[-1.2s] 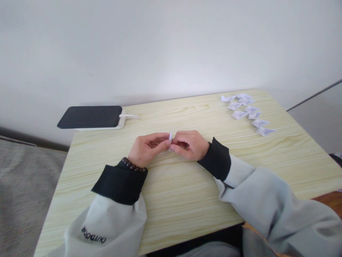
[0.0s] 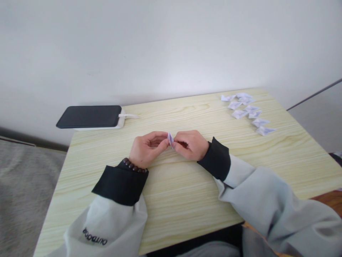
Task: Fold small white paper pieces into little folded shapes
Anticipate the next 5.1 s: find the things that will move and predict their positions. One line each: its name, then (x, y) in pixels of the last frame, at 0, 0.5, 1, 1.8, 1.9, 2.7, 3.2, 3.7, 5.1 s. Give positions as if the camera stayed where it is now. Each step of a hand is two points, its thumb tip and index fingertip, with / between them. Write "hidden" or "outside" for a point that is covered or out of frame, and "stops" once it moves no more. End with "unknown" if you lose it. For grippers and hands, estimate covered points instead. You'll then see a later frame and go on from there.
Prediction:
right hand: (173, 145)/(177, 150) (171, 140)/(176, 144) (173, 139)/(169, 134) (172, 142)/(172, 137) (168, 145)/(175, 144) (168, 148)/(177, 152) (171, 142)/(175, 148) (171, 146)/(180, 148) (172, 148)/(179, 150)

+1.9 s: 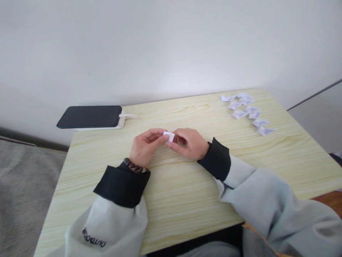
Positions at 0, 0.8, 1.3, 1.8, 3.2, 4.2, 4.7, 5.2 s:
small folded white paper: (169, 136) (169, 142) (170, 135) (173, 138) (175, 141) (171, 139) (171, 143) (171, 134)
left hand: (169, 137)/(167, 132) (170, 137)/(166, 138) (172, 137)/(168, 138) (173, 140)/(170, 141) (175, 143)/(172, 140) (171, 140)/(168, 138) (171, 139)/(168, 140) (170, 136)/(169, 134)
right hand: (169, 145)/(175, 144) (169, 148)/(177, 152) (171, 142)/(176, 148) (172, 146)/(181, 148) (172, 149)/(179, 150) (171, 147)/(177, 152) (170, 147)/(177, 153) (171, 142)/(176, 147)

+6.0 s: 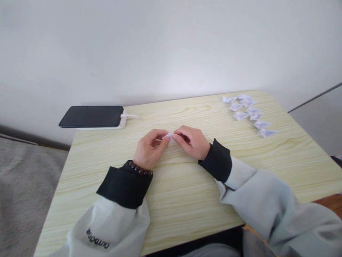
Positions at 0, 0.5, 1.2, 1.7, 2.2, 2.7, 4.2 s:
small folded white paper: (169, 136) (170, 138) (173, 143) (173, 142) (172, 142) (170, 136) (169, 134)
left hand: (171, 138)/(170, 136) (175, 142)/(172, 141) (173, 141)/(171, 139) (173, 141)/(171, 139) (174, 139)/(171, 138) (166, 133)/(163, 132) (169, 139)/(161, 138)
right hand: (173, 137)/(175, 141) (174, 137)/(174, 140) (174, 139)/(174, 141) (174, 138)/(174, 141) (175, 137)/(174, 142) (177, 133)/(175, 134) (176, 137)/(176, 136)

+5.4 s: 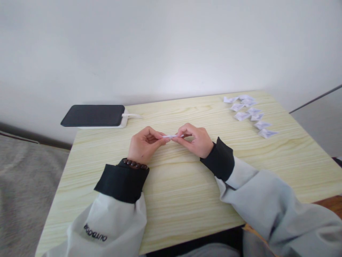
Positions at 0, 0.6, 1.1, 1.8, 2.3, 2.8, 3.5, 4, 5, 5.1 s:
left hand: (170, 141)/(160, 140) (166, 134)/(165, 133) (169, 140)/(171, 137) (169, 142)/(172, 139) (168, 140)/(171, 139) (167, 139)/(170, 139) (166, 137)/(166, 136) (168, 139)/(168, 138) (169, 140)/(170, 133) (169, 139)/(170, 134)
right hand: (174, 140)/(179, 139) (176, 133)/(177, 131) (176, 134)/(176, 133) (176, 142)/(172, 141) (176, 139)/(172, 140) (175, 139)/(172, 139) (176, 135)/(175, 136) (174, 139)/(174, 140) (176, 136)/(173, 134) (174, 139)/(171, 134)

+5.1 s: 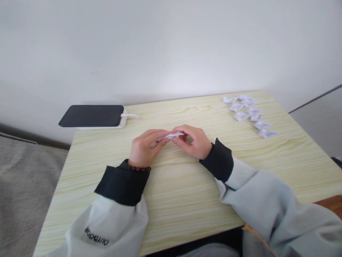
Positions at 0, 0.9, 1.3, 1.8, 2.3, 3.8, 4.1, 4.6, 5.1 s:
left hand: (169, 140)/(170, 134) (167, 138)/(168, 136) (168, 140)/(169, 139) (169, 138)/(168, 134) (172, 142)/(171, 142) (171, 143)/(166, 151) (169, 141)/(168, 149) (171, 142)/(167, 148) (168, 139)/(167, 137)
right hand: (174, 140)/(171, 134) (175, 138)/(174, 138) (174, 140)/(173, 140) (174, 136)/(175, 136) (172, 141)/(172, 142) (172, 141)/(173, 144) (175, 135)/(178, 146) (176, 134)/(179, 147) (176, 135)/(172, 136)

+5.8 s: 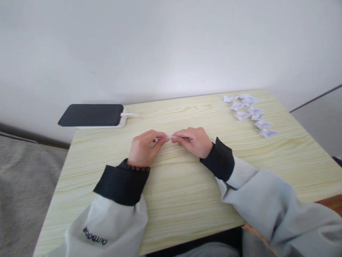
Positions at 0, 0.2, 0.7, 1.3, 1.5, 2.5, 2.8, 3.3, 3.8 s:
right hand: (173, 139)/(172, 142) (174, 136)/(173, 135) (177, 138)/(173, 139) (175, 141)/(174, 142) stops

